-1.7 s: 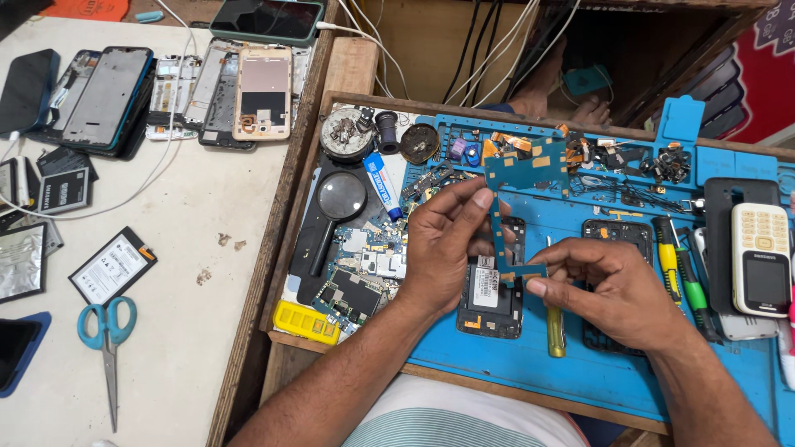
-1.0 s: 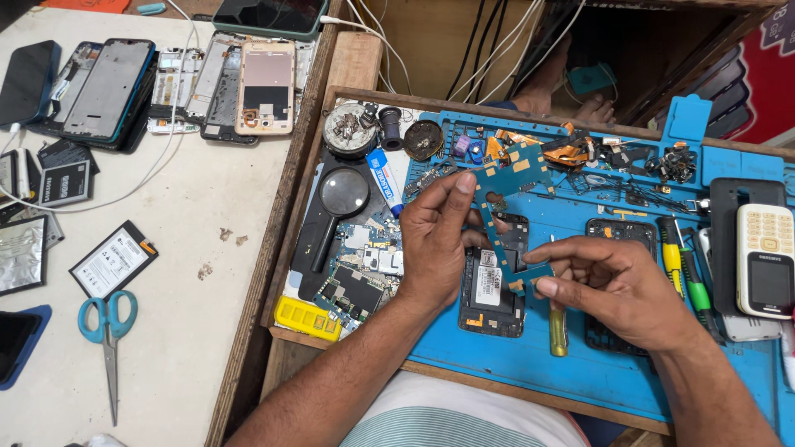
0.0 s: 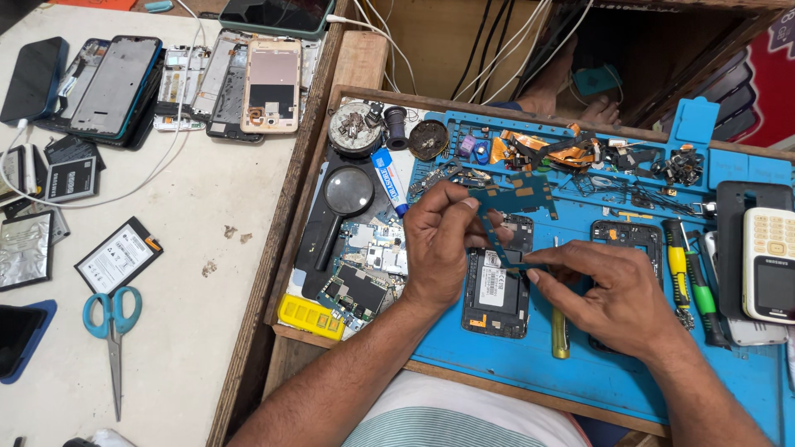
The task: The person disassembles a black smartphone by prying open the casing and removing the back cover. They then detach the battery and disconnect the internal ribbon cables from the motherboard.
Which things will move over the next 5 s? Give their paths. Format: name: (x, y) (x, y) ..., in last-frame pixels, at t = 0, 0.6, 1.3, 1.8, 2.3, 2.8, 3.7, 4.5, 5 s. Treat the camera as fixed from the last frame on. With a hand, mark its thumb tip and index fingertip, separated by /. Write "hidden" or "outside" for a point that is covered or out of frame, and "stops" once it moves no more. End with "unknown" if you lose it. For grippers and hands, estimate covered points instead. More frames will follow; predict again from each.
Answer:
teal phone motherboard: (507, 201) (514, 171) (514, 177) (519, 167) (523, 151) (517, 147) (521, 156) (583, 217) (592, 229)
left hand: (468, 204)/(478, 209) (452, 183)/(493, 178) (473, 185)/(486, 182) (490, 192)/(500, 176) (498, 196)/(507, 183) (493, 194)/(505, 176) (508, 206)/(510, 187) (544, 249)/(545, 225) (557, 263)/(558, 244)
right hand: (536, 281)/(532, 259) (546, 283)/(539, 262) (556, 284)/(540, 268) (560, 264)/(539, 255) (577, 255)/(548, 237) (571, 270)/(538, 241) (556, 297)/(540, 256) (646, 229)/(642, 206) (639, 227)/(643, 213)

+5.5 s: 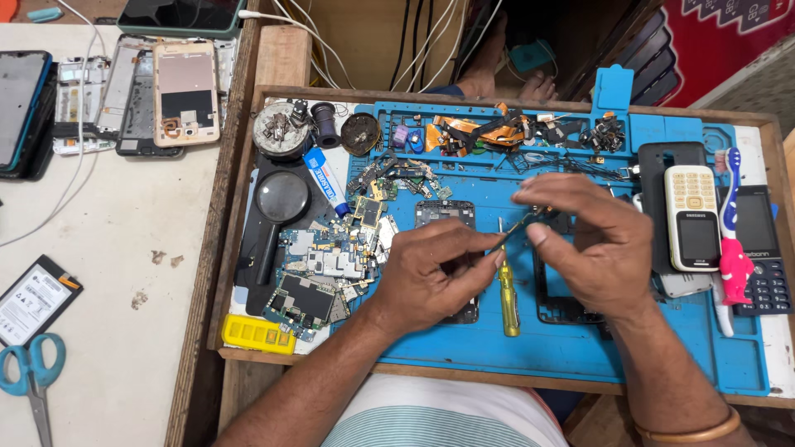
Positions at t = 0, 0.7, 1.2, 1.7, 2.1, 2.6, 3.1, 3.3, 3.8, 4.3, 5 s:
teal phone motherboard: (517, 228) (528, 259) (537, 268) (513, 230) (515, 232) (453, 155) (497, 110) (501, 104) (501, 95) (473, 130) (380, 179)
left hand: (495, 260)/(497, 241) (508, 290)/(515, 266) (514, 302)/(523, 276) (496, 265)/(498, 250) (499, 261)/(501, 251) (430, 199)/(435, 179) (456, 210)/(469, 192) (458, 214)/(470, 198) (459, 217)/(468, 193) (476, 226)/(462, 171) (464, 219)/(484, 235)
right hand: (530, 233)/(528, 200) (542, 253)/(539, 247) (557, 265)/(548, 259) (532, 229)/(535, 203) (534, 207)/(531, 207) (484, 275)/(478, 261) (512, 225)/(505, 225) (514, 218)/(509, 218) (520, 214)/(512, 206) (491, 245)/(504, 244) (504, 235)/(518, 221)

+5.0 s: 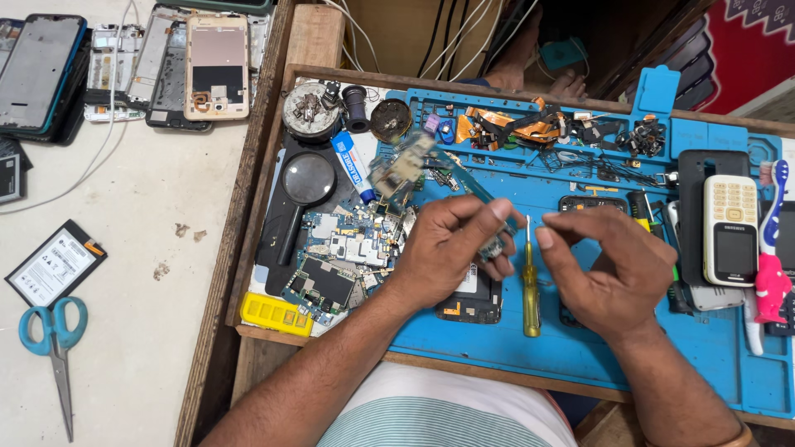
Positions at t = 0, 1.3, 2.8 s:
teal phone motherboard: (416, 164) (619, 114) (521, 157)
left hand: (501, 209)/(518, 228) (523, 245)/(522, 221) (462, 184)/(482, 170)
right hand: (541, 228)/(556, 216) (613, 186)/(606, 179) (553, 217)/(547, 207)

